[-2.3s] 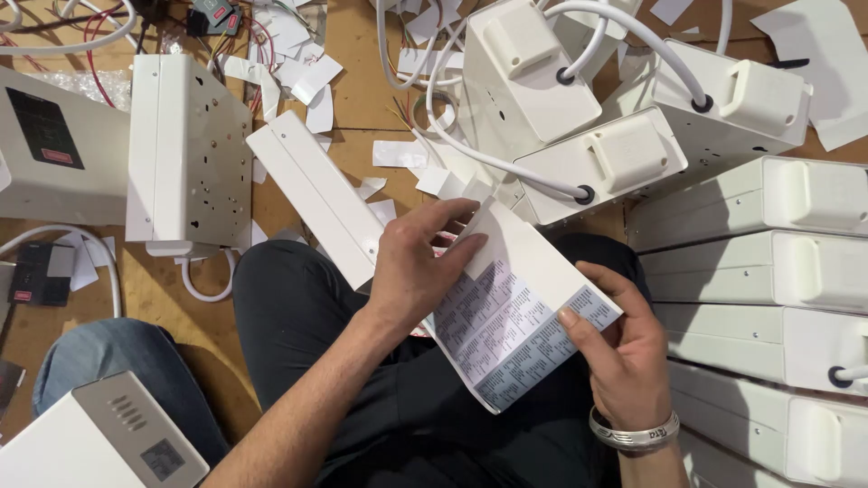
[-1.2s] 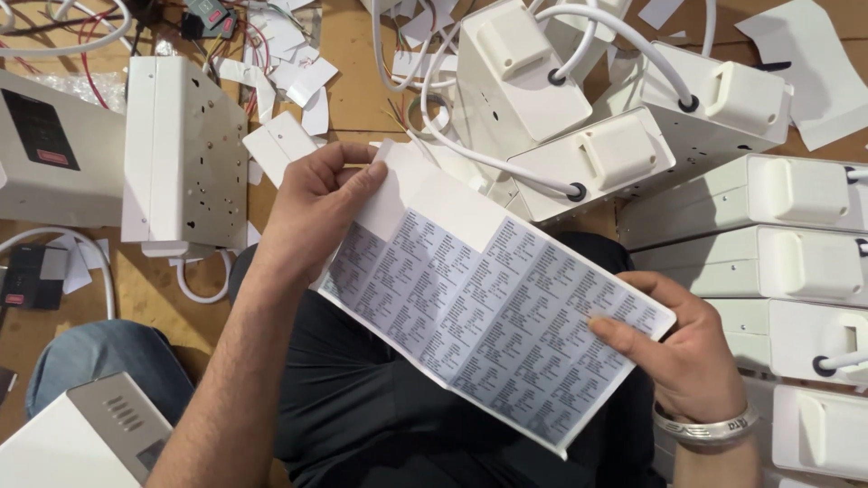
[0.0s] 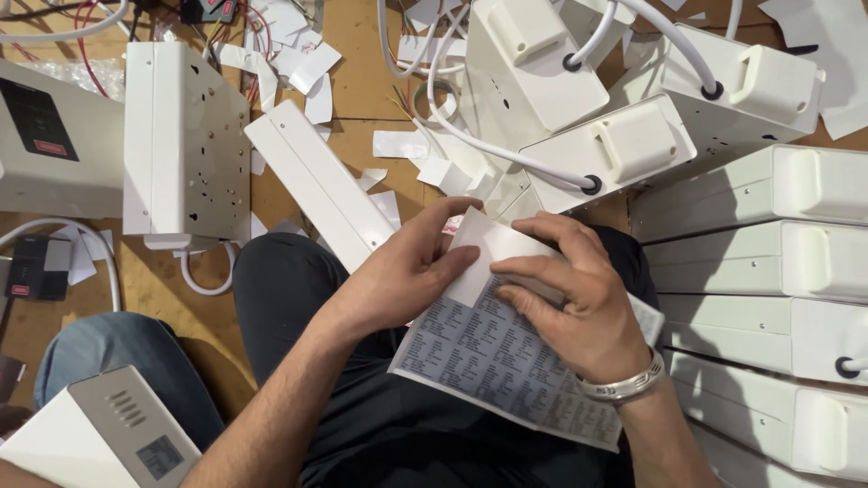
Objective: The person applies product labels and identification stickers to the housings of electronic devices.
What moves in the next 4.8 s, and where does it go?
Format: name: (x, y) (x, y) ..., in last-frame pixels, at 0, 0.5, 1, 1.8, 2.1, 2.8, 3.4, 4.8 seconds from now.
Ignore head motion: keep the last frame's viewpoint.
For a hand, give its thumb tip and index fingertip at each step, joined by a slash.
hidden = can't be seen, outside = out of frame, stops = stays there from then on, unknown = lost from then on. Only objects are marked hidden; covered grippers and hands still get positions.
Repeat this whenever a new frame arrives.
sheet of printed labels: (515, 346) (509, 342) (498, 342) (470, 304) (478, 294) (474, 286) (477, 302) (507, 303)
small printed label sticker: hidden hidden hidden hidden hidden (503, 199) (534, 229) (470, 206)
left hand: (475, 252)/(477, 203) (475, 251)/(481, 198) (473, 265)/(466, 200) (463, 202)/(468, 158) (478, 190)/(488, 138) (479, 181)/(486, 142) (432, 253)/(428, 212) (378, 297)/(408, 225)
right hand: (501, 300)/(498, 266) (501, 294)/(499, 269) (488, 286)/(487, 252) (484, 231)/(479, 199) (488, 222)/(491, 194) (490, 216)/(494, 196) (544, 221)/(557, 198) (458, 254)/(478, 211)

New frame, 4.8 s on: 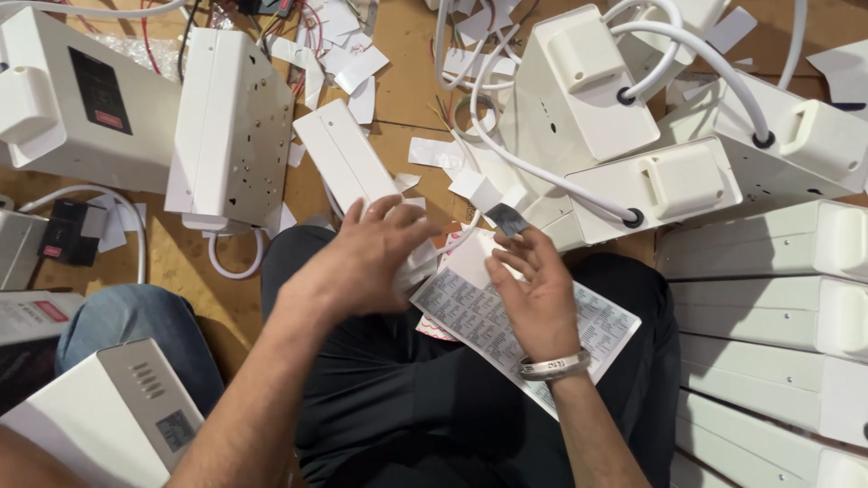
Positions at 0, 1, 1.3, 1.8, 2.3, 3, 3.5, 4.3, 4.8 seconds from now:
small printed label sticker: (506, 218) (545, 216) (548, 217) (543, 216) (557, 214) (655, 250) (500, 163) (450, 121) (459, 124)
orange notched template: hidden hidden hidden hidden (454, 270) (560, 263) (423, 232) (370, 195) (382, 199)
white device housing with cord: (353, 176) (353, 176) (353, 176) (353, 176) (353, 176) (371, 192) (414, 243) (390, 229) (404, 240)
left hand: (405, 298)/(441, 230) (460, 223)/(459, 214) (458, 225)/(460, 216) (444, 181)/(450, 174) (491, 246)/(495, 218) (424, 289)/(445, 271) (376, 264)/(439, 144) (368, 201)/(367, 134) (386, 195)/(375, 161)
right hand: (490, 265)/(513, 224) (507, 266)/(563, 220) (509, 266)/(566, 216) (506, 267)/(560, 216) (491, 268)/(571, 218) (577, 284)/(661, 254) (452, 233)/(504, 175) (408, 179)/(457, 134) (414, 179)/(460, 138)

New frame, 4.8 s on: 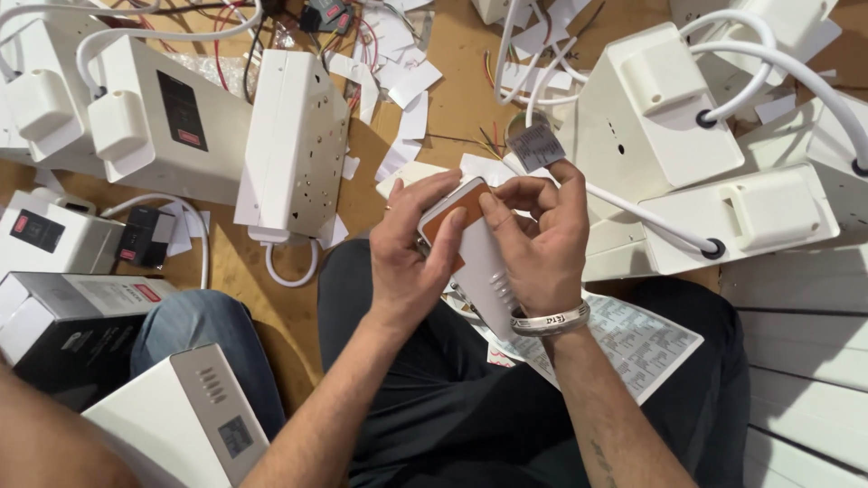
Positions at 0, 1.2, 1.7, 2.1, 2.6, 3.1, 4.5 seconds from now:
small printed label sticker: (536, 146) (525, 142) (537, 212) (523, 224) (526, 239) (494, 235) (483, 227)
orange notched template: (454, 221) (457, 214) (485, 202) (475, 194) stops
white device housing with cord: (472, 260) (479, 267) (493, 265) stops
left hand: (460, 217)/(452, 183) (466, 196)/(481, 171) (482, 193)/(500, 168) (469, 182)/(486, 158) (463, 182)/(478, 158) (470, 184)/(483, 157) (473, 186)/(489, 161)
right hand: (487, 201)/(534, 159) (486, 187)/(518, 150) (546, 223)/(534, 227) (535, 230)/(534, 206) (539, 236)/(528, 222) (509, 237)/(544, 185) (499, 231)/(540, 183)

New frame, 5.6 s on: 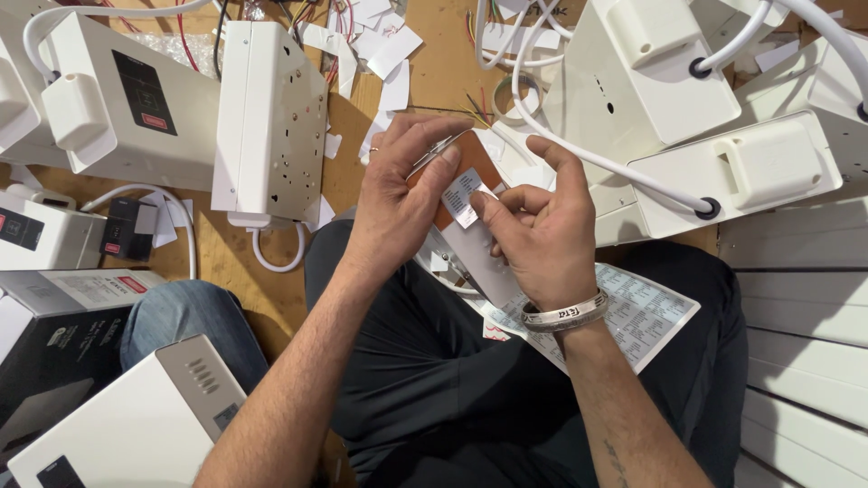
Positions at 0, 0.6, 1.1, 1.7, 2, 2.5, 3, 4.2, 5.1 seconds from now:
small printed label sticker: (465, 198) (464, 197) (464, 196) (489, 189) (516, 120) (470, 116) (464, 198) (455, 200) (457, 206)
orange notched template: (457, 163) (458, 162) (455, 162) (430, 150) (424, 152) (418, 169) (433, 161) (443, 163) (448, 169)
white device housing with cord: (475, 233) (474, 233) (472, 234) (458, 216) (453, 217) (454, 224) (458, 229) (464, 234) (466, 238)
left hand: (453, 157)/(465, 125) (452, 157)/(464, 126) (453, 154)/(465, 126) (418, 138)/(432, 115) (413, 143)/(425, 117) (433, 163)/(442, 125) (438, 159)/(448, 129) (445, 165)/(452, 131) (451, 171)/(458, 138)
right hand: (479, 200)/(527, 146) (475, 196)/(522, 145) (477, 194)/(515, 152) (504, 194)/(544, 148) (490, 166)/(561, 110) (453, 143)/(516, 90) (481, 200)/(521, 158) (473, 203)/(512, 161) (466, 199)/(504, 156)

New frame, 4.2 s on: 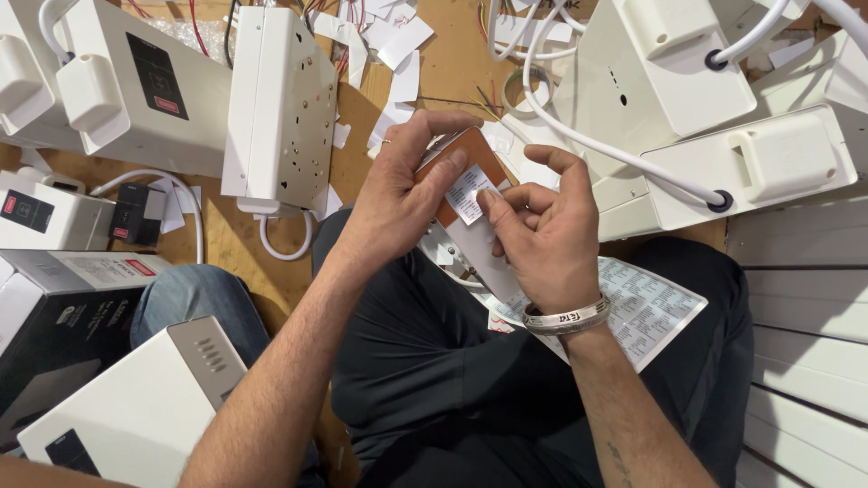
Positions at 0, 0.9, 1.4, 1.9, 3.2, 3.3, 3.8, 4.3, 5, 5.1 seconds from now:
small printed label sticker: (469, 194) (471, 200) (458, 185) (455, 184) (444, 184) (446, 184) (456, 210) (531, 279) (514, 314) (508, 313)
orange notched template: (458, 156) (465, 162) (446, 150) (460, 137) (388, 84) (386, 86) (400, 102) (389, 232) (433, 349) (433, 349)
white device housing with cord: (477, 228) (480, 233) (475, 214) (462, 207) (456, 210) (458, 211) (453, 219) (484, 229) (456, 242) (445, 246)
left hand: (461, 158)/(469, 124) (467, 164)/(475, 131) (448, 146)/(459, 116) (443, 163)/(414, 149) (381, 82)/(404, 85) (380, 85)/(401, 95) (394, 99)/(416, 96) (381, 225)/(391, 220) (388, 252)/(402, 164) (402, 246)/(444, 181)
right hand: (487, 198)/(528, 156) (481, 193)/(520, 150) (470, 220)/(540, 150) (433, 245)/(507, 155) (452, 201)/(492, 135) (470, 184)/(495, 134) (421, 264)/(507, 151) (486, 301)/(561, 214) (478, 324)/(516, 234) (473, 328)/(503, 234)

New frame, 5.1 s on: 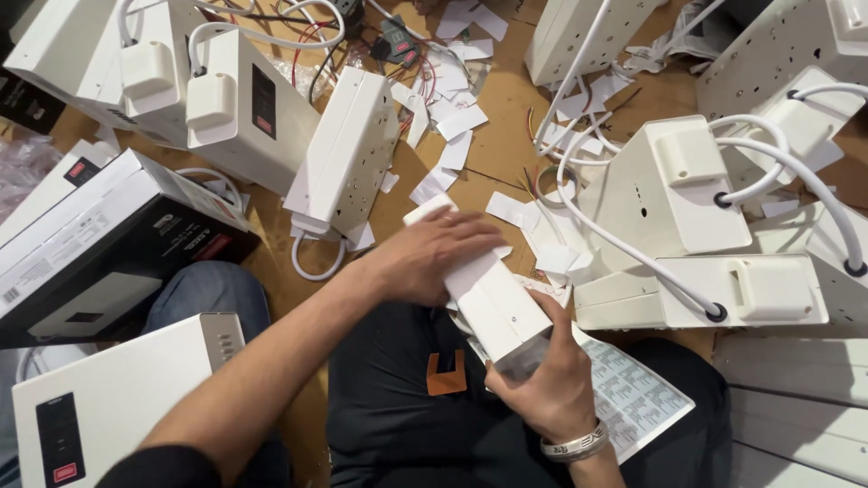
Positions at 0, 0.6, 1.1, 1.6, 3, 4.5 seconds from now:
small printed label sticker: (523, 359) (596, 162) hidden hidden hidden hidden
white device housing with cord: (481, 287) (526, 226) (449, 216) (425, 151) (399, 148) (400, 157)
white device housing with cord: (340, 152) (340, 152) (340, 152) (353, 142) (347, 126) (348, 148)
left hand: (442, 278)/(496, 233) (444, 285)/(458, 157) (344, 153)/(356, 151) (347, 162)/(346, 137) (365, 146)/(357, 116) (253, 134)/(210, 119)
right hand: (488, 366)/(535, 290) (578, 387)/(624, 297) (479, 215)/(496, 196) (406, 147)/(450, 141) (373, 158)/(423, 146) (384, 153)/(412, 168)

